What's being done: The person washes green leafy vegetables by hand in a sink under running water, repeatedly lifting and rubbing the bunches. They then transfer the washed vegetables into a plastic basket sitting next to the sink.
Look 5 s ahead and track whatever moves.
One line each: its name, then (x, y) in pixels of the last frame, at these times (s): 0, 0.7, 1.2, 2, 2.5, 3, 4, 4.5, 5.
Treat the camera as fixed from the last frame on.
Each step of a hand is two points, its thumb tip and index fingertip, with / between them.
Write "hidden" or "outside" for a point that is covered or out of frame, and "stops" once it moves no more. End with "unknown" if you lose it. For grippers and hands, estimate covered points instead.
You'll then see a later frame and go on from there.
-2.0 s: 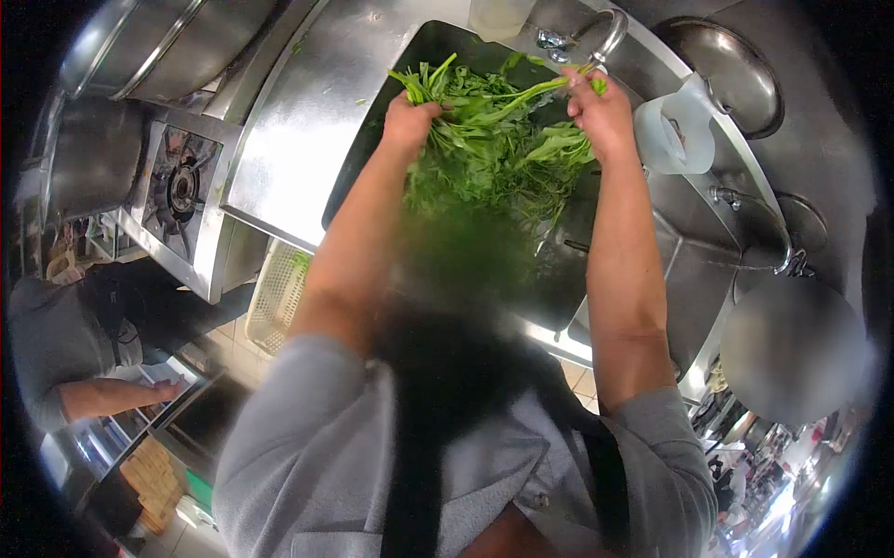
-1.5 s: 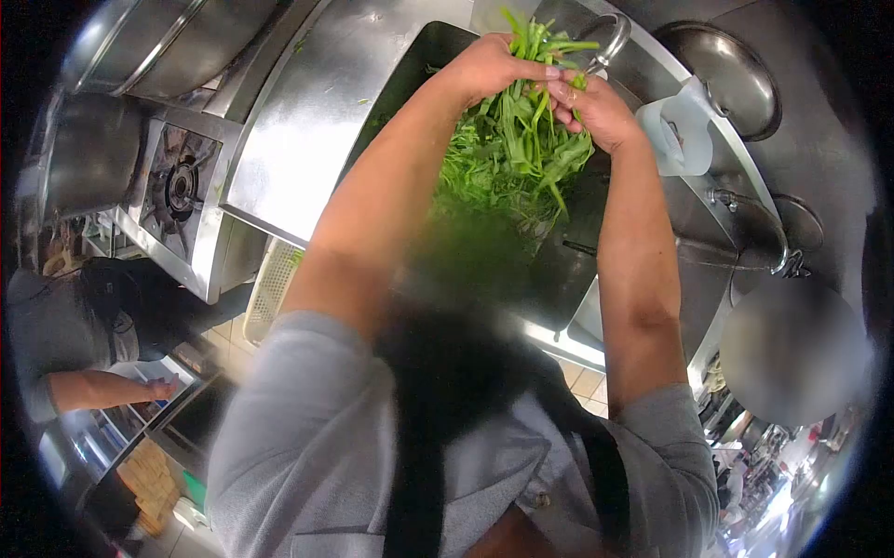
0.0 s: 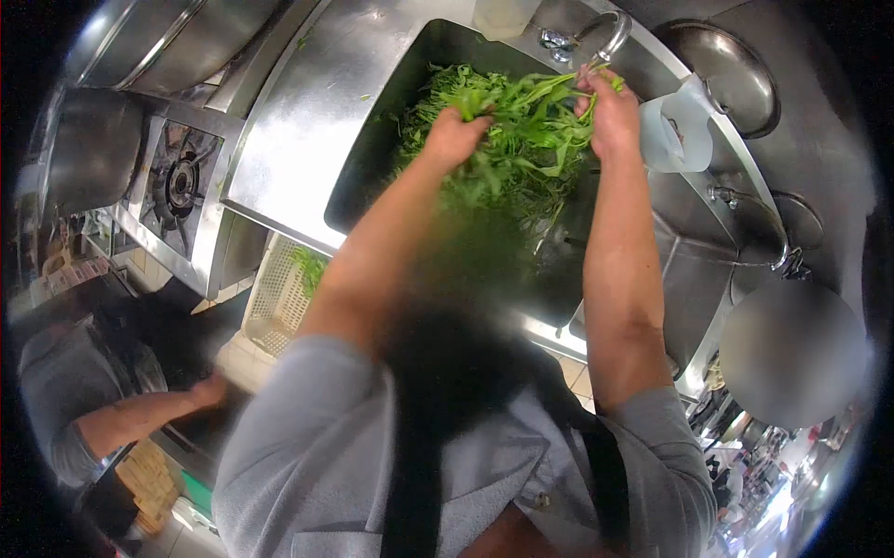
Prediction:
bunch of leafy green vegetables: (528, 123) (525, 122) (513, 130) (517, 132) (508, 128) (506, 129) (530, 141) (523, 128) (531, 131)
left hand: (490, 116)/(483, 112) (551, 74)/(531, 75) (517, 94)/(514, 84) (480, 93)/(473, 91) (516, 70)/(510, 70) (509, 78)/(506, 81) (502, 138)/(491, 123) (509, 83)/(501, 70) (538, 79)/(521, 79)
right hand: (586, 66)/(584, 69) (551, 82)/(552, 75) (601, 76)/(598, 80) (585, 69)/(587, 69) (554, 102)/(552, 96) (543, 94)/(544, 90) (563, 72)/(572, 71) (554, 89)/(555, 77) (554, 111)/(554, 107)

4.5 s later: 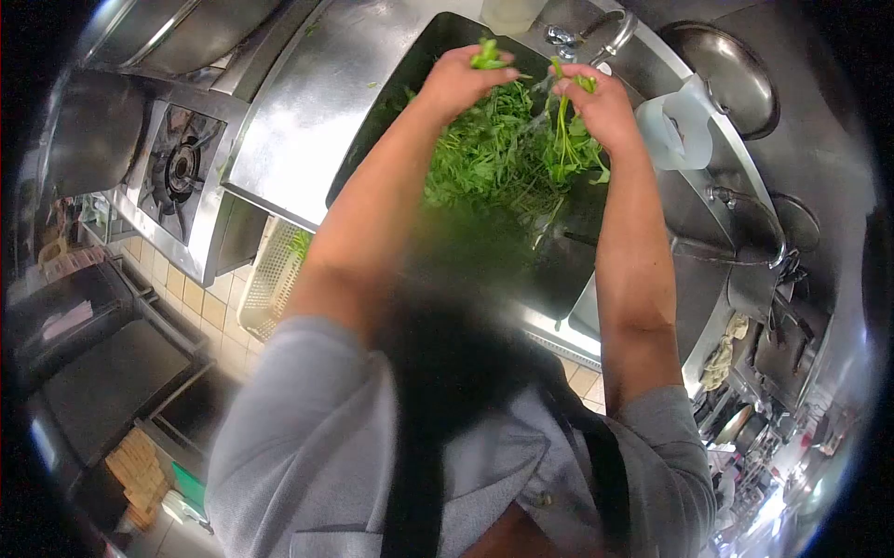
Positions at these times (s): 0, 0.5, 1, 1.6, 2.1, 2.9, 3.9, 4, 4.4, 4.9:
bunch of leafy green vegetables: (528, 119) (536, 121) (524, 134) (531, 143) (525, 134) (525, 133) (560, 97) (555, 87) (541, 175) (447, 148)
left hand: (516, 73)/(508, 62) (545, 70)/(527, 71) (531, 77)/(523, 76) (508, 64)/(502, 77) (530, 74)/(523, 70) (466, 58)/(459, 63) (376, 75)/(375, 75) (362, 88)/(357, 91) (362, 91)/(358, 94) (421, 86)/(416, 91)
right hand: (560, 81)/(561, 71) (559, 103)/(558, 100) (557, 94)/(557, 95) (552, 95)/(562, 94) (543, 99)/(542, 86) (627, 84)/(621, 78) (580, 26)/(578, 31) (583, 17)/(575, 24) (544, 129)/(546, 134) (462, 119)/(471, 97)

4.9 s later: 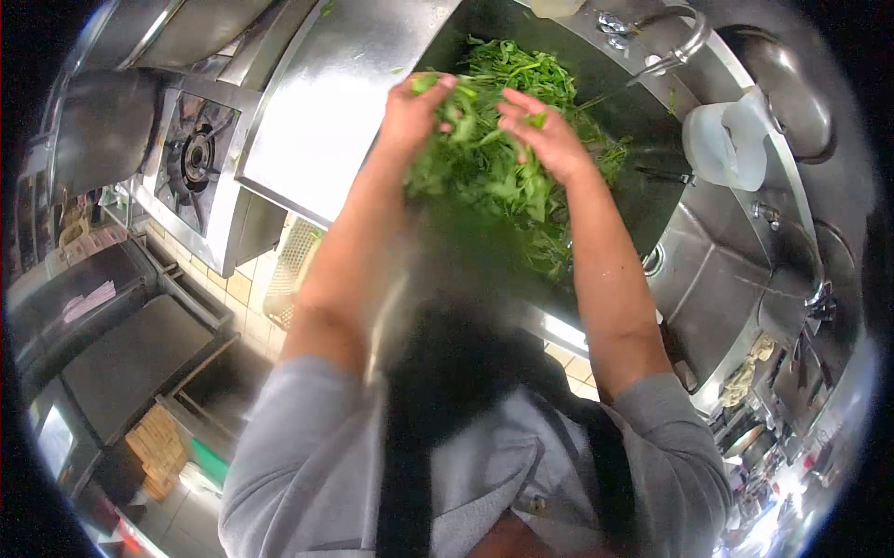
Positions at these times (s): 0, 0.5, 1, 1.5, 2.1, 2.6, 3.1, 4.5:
bunch of leafy green vegetables: (482, 146) (606, 178) (636, 219) (627, 203) (612, 175) (599, 171) (613, 167) (587, 166)
left hand: (453, 76)/(448, 80) (599, 61)/(593, 59) (654, 112)/(623, 99) (635, 109)/(606, 116) (630, 109)/(633, 99) (621, 97)/(620, 95) (621, 134)/(607, 117) (594, 99)/(589, 101)
right hand: (501, 116)/(511, 88) (614, 170)/(610, 172) (645, 205)/(642, 203) (632, 182)/(629, 180) (617, 163)/(619, 166) (613, 156)/(624, 155) (633, 117)/(645, 110) (647, 120)/(639, 118)

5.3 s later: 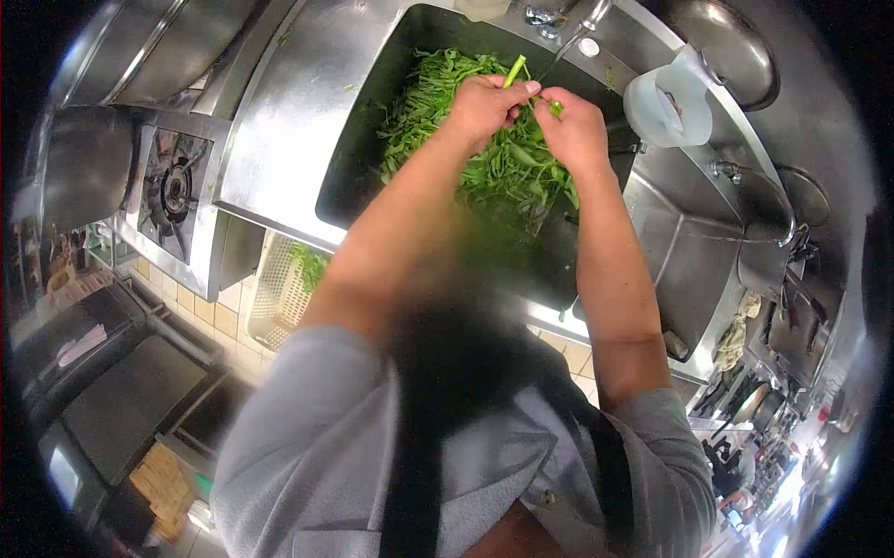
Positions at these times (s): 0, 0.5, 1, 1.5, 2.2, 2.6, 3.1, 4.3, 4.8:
bunch of leafy green vegetables: (531, 142) (546, 157) (540, 139) (584, 156) (406, 154) (300, 271) (309, 264) hidden hidden
left hand: (539, 85)/(531, 95) (500, 57)/(522, 68) (543, 56)/(556, 70) (536, 95)/(516, 95) (407, 212)/(379, 171) (294, 285)/(281, 287) (274, 245)/(237, 252) (308, 146)/(255, 149) (306, 150)/(255, 152)
right hand: (538, 101)/(542, 95) (540, 105)/(542, 110) (540, 97)/(547, 87) (625, 112)/(614, 106) (496, 54)/(455, 73) (530, 82)/(513, 88) (547, 36)/(532, 37) (454, 87)/(457, 65) (455, 91)/(472, 67)

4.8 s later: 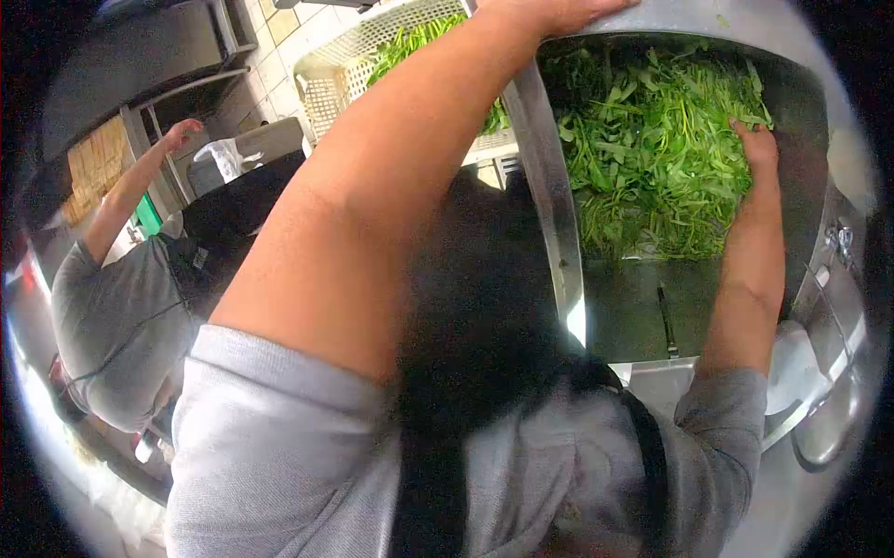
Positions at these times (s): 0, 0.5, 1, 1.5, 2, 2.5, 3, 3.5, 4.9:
bunch of leafy green vegetables: hidden hidden (741, 127) (775, 143) (739, 109) (783, 163) (774, 177) (783, 256) (789, 331)
left hand: outside outside outside outside outside outside (725, 101)/(763, 81) (708, 110)/(744, 117) (813, 310)/(826, 282)
right hand: (730, 117)/(755, 122) (756, 102)/(760, 111) (716, 116)/(745, 92) (773, 138)/(787, 135) (735, 115)/(755, 96) (791, 152)/(799, 152) (787, 166)/(786, 169) (793, 259)/(799, 255) (761, 361)/(784, 342)

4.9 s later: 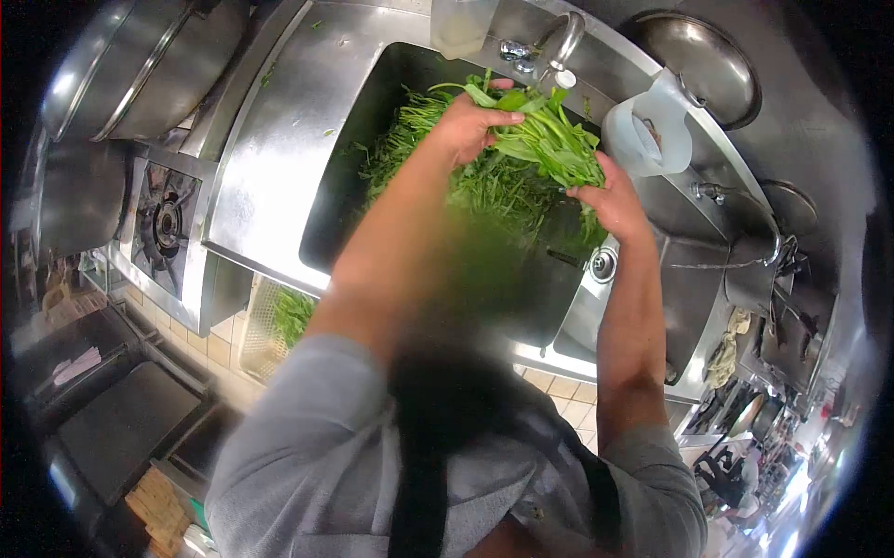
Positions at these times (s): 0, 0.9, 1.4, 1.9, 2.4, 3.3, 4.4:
bunch of leafy green vegetables: (556, 142) (573, 167) (582, 175) (605, 176) (626, 200) (590, 168) (594, 165)
left hand: (526, 117)/(522, 91) (524, 111)/(516, 100) (520, 115)/(507, 106) (516, 145)/(511, 132) (529, 124)/(523, 123) (569, 138)/(551, 111) (555, 131)/(532, 110)
right hand: (570, 182)/(570, 149) (596, 209)/(592, 175) (606, 219)/(602, 185) (618, 222)/(616, 193) (636, 246)/(634, 219) (602, 204)/(601, 174) (610, 204)/(607, 174)

